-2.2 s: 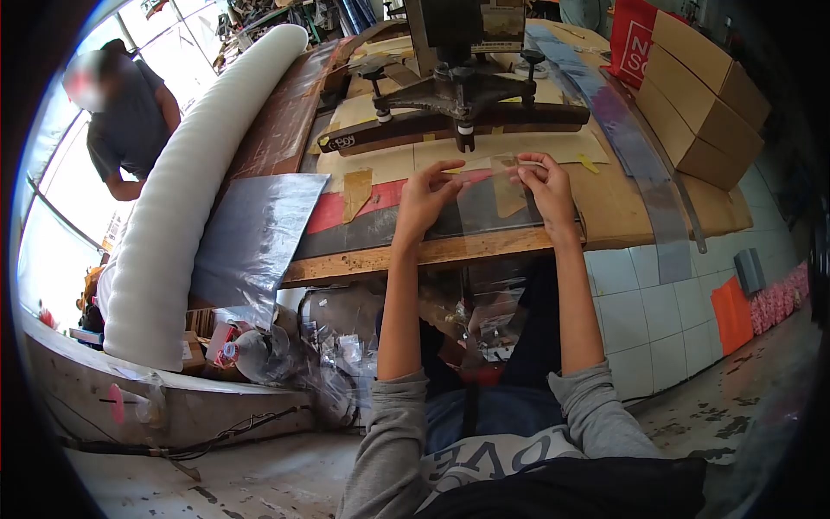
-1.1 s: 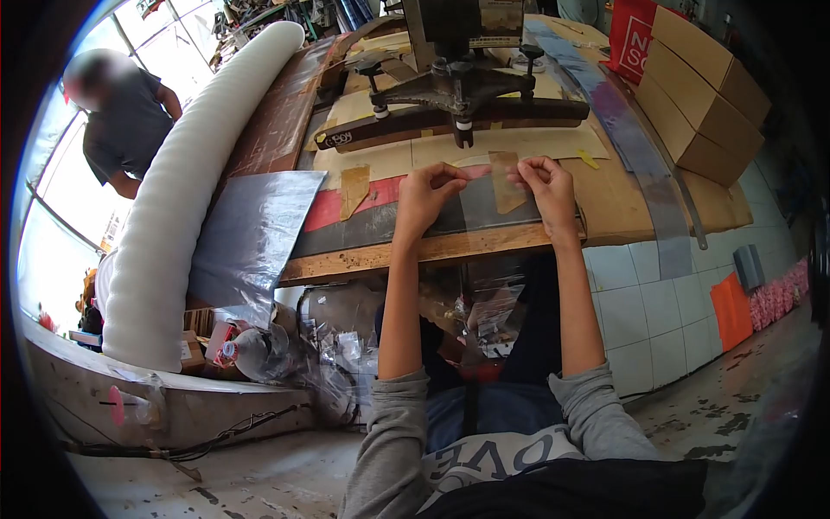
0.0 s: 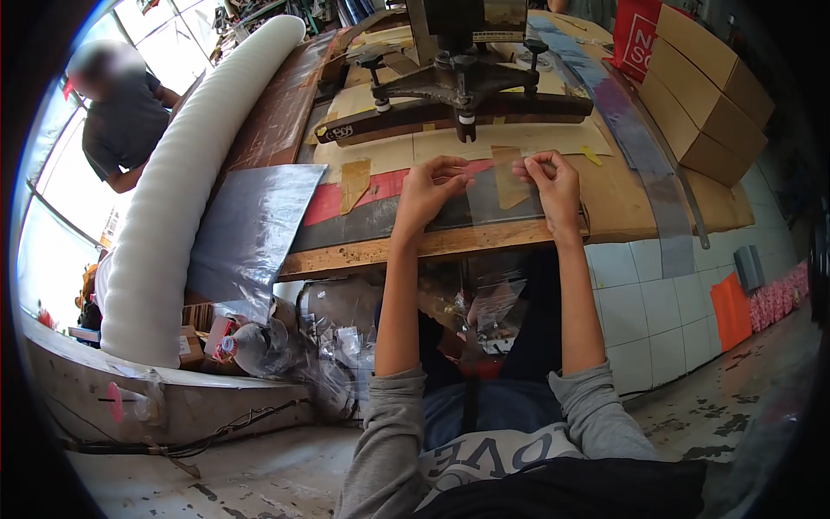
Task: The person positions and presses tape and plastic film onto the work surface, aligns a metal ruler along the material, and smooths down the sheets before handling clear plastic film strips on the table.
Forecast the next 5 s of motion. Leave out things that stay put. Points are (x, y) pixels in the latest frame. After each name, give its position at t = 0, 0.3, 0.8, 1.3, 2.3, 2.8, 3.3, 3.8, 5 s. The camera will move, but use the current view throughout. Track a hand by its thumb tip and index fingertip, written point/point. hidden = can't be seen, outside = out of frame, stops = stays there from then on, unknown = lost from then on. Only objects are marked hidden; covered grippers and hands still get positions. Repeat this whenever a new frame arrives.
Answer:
long clear plastic film strip: (495, 236) (492, 238) (481, 233) stops
left hand: (465, 178)/(464, 164) (461, 175)/(459, 164) (444, 165)/(438, 160) (443, 149)/(444, 146) (455, 169)/(446, 146) (451, 166)/(446, 146) stops
right hand: (527, 158)/(528, 162) (525, 159)/(530, 159) (501, 154)/(504, 152) (492, 145)/(490, 141) stops

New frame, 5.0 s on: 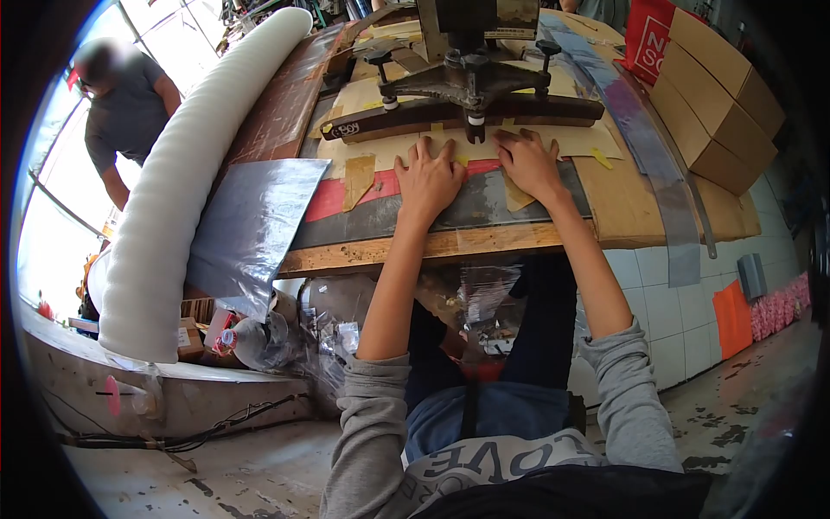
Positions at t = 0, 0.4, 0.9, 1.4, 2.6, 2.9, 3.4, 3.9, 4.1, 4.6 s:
left hand: (455, 164)/(448, 141) (457, 163)/(449, 138) (454, 158)/(447, 142) (453, 157)/(447, 141) (463, 219)/(456, 187) (485, 265)/(474, 205) (468, 263)/(465, 215) (465, 260)/(463, 221) stops
right hand: (500, 151)/(497, 138) (500, 157)/(498, 150) (498, 156)/(498, 149) (498, 156)/(498, 148) (507, 156)/(505, 146) (520, 234)/(519, 215) (507, 256)/(519, 222) (510, 258)/(519, 224) (511, 257)/(518, 224) (515, 254)/(517, 224)

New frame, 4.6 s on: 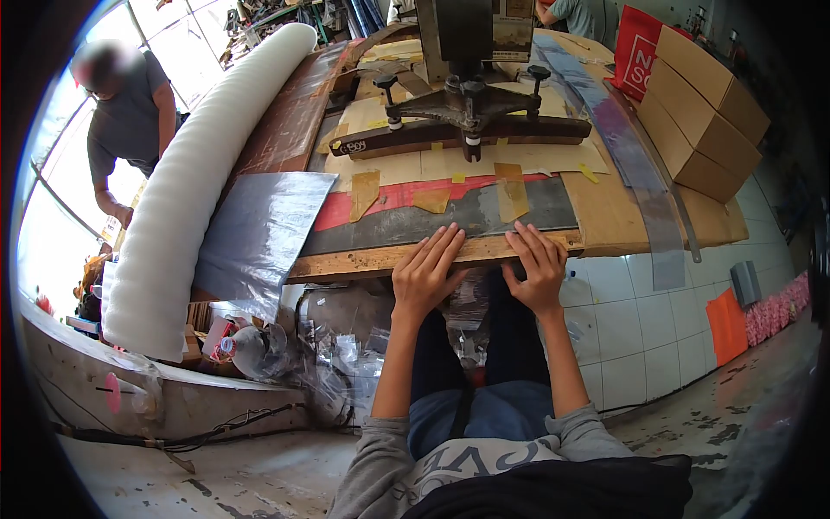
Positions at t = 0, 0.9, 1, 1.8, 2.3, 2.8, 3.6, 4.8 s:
long clear plastic film strip: (485, 234) (485, 234) (485, 234) (485, 234) (485, 234) (490, 244) (488, 317) (505, 266)

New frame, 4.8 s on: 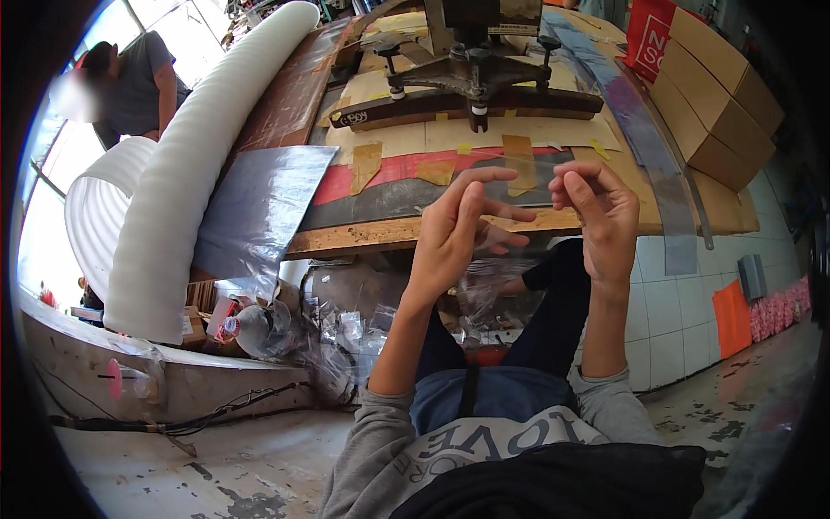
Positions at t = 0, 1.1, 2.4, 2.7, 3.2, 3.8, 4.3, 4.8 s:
long clear plastic film strip: (512, 240) (508, 240) (499, 194) (503, 143) (508, 144) (505, 147) (617, 243) (669, 331)
left hand: (476, 180)/(506, 173) (508, 172)/(507, 166) (475, 127)/(484, 125) (488, 114)/(502, 112) (490, 103)/(504, 102) (490, 106)/(503, 105) (532, 333)/(544, 313) (496, 318)/(503, 309)
right hand: (565, 175)/(556, 170) (545, 171)/(541, 171) (535, 127)/(537, 131) (532, 51)/(535, 61) (541, 35)/(527, 47) (532, 47)/(523, 55) (741, 78)/(732, 68) unknown

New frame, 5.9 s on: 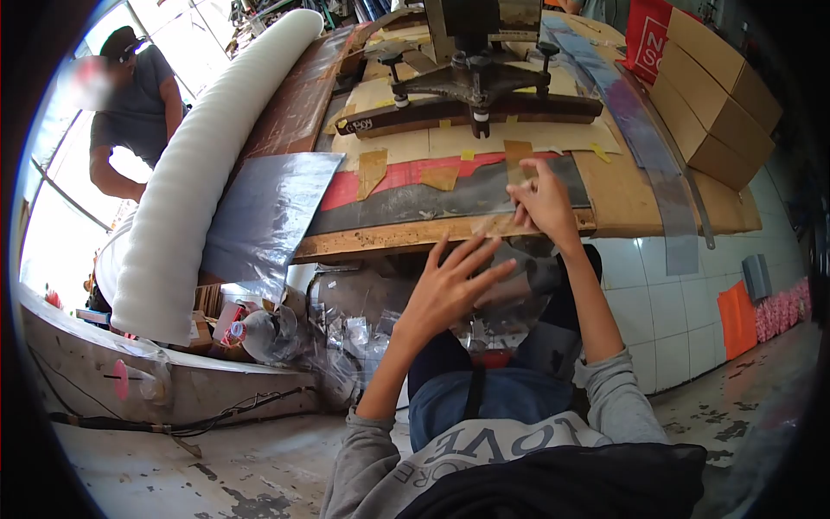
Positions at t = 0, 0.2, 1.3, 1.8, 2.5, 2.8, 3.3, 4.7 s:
long clear plastic film strip: (512, 259) (511, 263) (499, 246) (494, 250) (492, 252) (491, 251) (493, 244) (498, 243)
left hand: (485, 288)/(512, 262) (475, 270)/(495, 248) (459, 225)/(467, 210) (453, 211)/(462, 196) (471, 213)/(462, 184) (469, 207)/(463, 178) (467, 202)/(463, 171) (469, 171)/(464, 153)
right hand: (509, 187)/(520, 167) (509, 182)/(524, 163) (504, 160)/(511, 152) (494, 213)/(501, 191) (482, 214)/(500, 184) (480, 208)/(499, 179) (478, 199)/(498, 173) (477, 194)/(497, 168)

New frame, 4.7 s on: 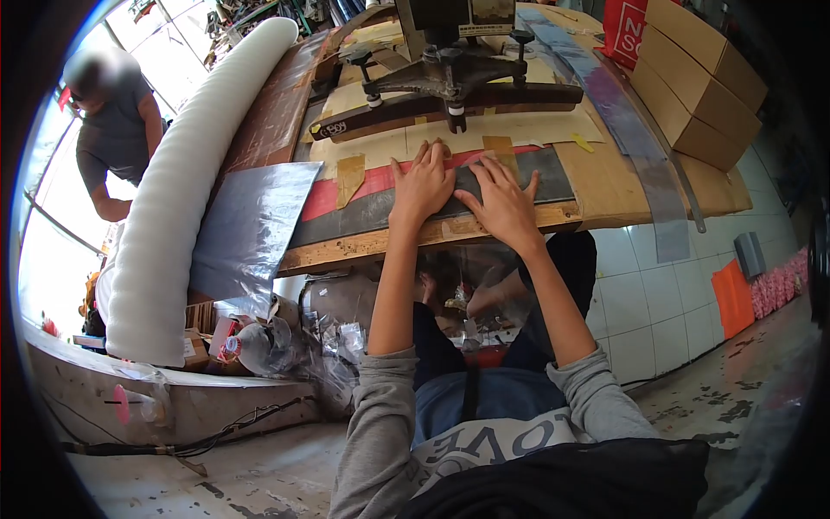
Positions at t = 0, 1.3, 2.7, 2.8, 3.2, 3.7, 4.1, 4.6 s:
right hand: (457, 194)/(477, 165) (460, 188)/(478, 162) (464, 185)/(479, 161) (463, 186)/(479, 163) (462, 188)/(479, 169) (464, 188)/(479, 167) (464, 187)/(479, 166) (589, 151)/(598, 147)

